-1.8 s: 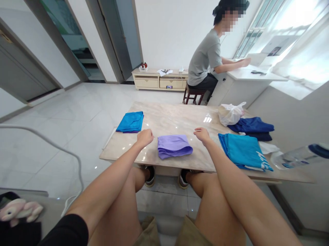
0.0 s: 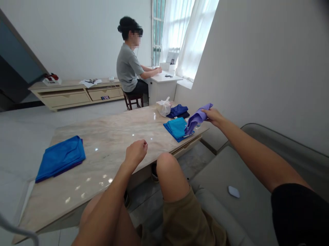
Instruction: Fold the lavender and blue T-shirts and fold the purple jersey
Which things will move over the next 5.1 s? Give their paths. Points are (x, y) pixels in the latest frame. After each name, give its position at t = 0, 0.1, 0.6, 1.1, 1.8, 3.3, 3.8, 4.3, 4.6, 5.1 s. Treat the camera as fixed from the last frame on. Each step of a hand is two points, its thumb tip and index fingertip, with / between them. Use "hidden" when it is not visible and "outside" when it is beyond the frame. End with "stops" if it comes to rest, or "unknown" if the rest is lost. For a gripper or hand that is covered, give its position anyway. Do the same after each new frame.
lavender T-shirt: (197, 120) (194, 111) (181, 128) stops
bright blue T-shirt with white print: (62, 158) (62, 158) (62, 158) (62, 158) (64, 156) (128, 151) (129, 155) (117, 150) (116, 135) (125, 144)
left hand: (145, 144)/(146, 147) (144, 145)/(144, 147) (141, 144)/(141, 146) (103, 163)/(103, 160) (68, 159)/(58, 162) (109, 146)/(106, 149) (112, 168)/(103, 172) (75, 140)/(77, 142) (38, 142)/(45, 142) (87, 144)/(87, 146)
right hand: (200, 111)/(201, 110) (198, 108)/(200, 107) (183, 135)/(182, 135) (118, 154)/(119, 151) (113, 152)/(111, 151) (135, 140)/(139, 140) (147, 149)/(148, 149) (140, 143)/(137, 141) (151, 113)/(147, 106) (149, 125)/(148, 126)

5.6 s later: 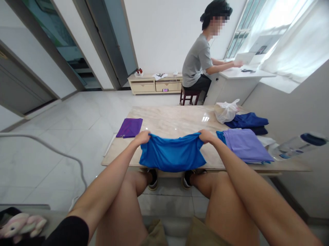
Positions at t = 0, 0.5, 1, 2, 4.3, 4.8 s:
bright blue T-shirt with white print: (173, 152) (180, 92) (170, 134) (167, 135) (177, 76) (176, 124)
left hand: (155, 132)/(149, 133) (135, 85)/(133, 85) (143, 144)/(146, 144) (176, 135)/(176, 138) (111, 70)/(104, 57) (150, 138)/(149, 135)
right hand: (199, 136)/(197, 136) (234, 72)/(228, 69) (200, 141)/(196, 137) (175, 154)/(178, 150) (257, 52)/(250, 44) (204, 141)/(197, 138)

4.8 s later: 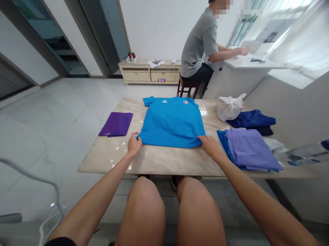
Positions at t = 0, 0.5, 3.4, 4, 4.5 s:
bright blue T-shirt with white print: (172, 122) (172, 135) (172, 145) (172, 150) (170, 149)
left hand: (141, 138)/(140, 134) (133, 158)/(134, 152) (154, 160)/(153, 152) (158, 164)/(151, 163) (156, 155)/(152, 152)
right hand: (204, 143)/(196, 139) (207, 161)/(199, 158) (192, 153)/(194, 150) (193, 157)/(196, 156) (203, 138)/(206, 133)

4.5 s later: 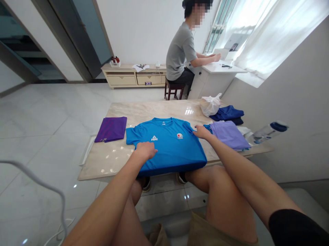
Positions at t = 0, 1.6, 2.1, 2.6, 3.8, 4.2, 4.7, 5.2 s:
left hand: (157, 150)/(152, 149) (167, 154)/(162, 151) (167, 154)/(162, 151) (168, 154)/(163, 151) (163, 154)/(158, 151) (162, 154)/(157, 152) (160, 154)/(156, 151) (157, 154)/(153, 152)

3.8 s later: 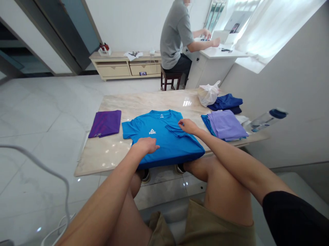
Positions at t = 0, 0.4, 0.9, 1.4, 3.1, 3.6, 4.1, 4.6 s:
right hand: (179, 126)/(178, 125) (174, 134)/(171, 135) (170, 130)/(166, 126) (168, 123)/(167, 123) (173, 132)/(172, 133) (173, 132)/(172, 133) (170, 127)/(168, 126) (147, 133)/(144, 133)

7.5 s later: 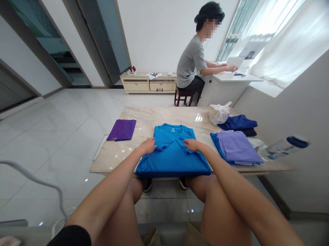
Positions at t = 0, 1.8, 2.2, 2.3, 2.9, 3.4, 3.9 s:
bright blue T-shirt with white print: (174, 150) (174, 157) (173, 158) (172, 160) (166, 124) (166, 134) (166, 137)
right hand: (185, 146)/(182, 143) (186, 144)/(190, 145) (187, 146)/(190, 145) (187, 145)/(189, 143) (188, 94)/(188, 94) (193, 142)/(189, 142) (187, 157)/(184, 149)

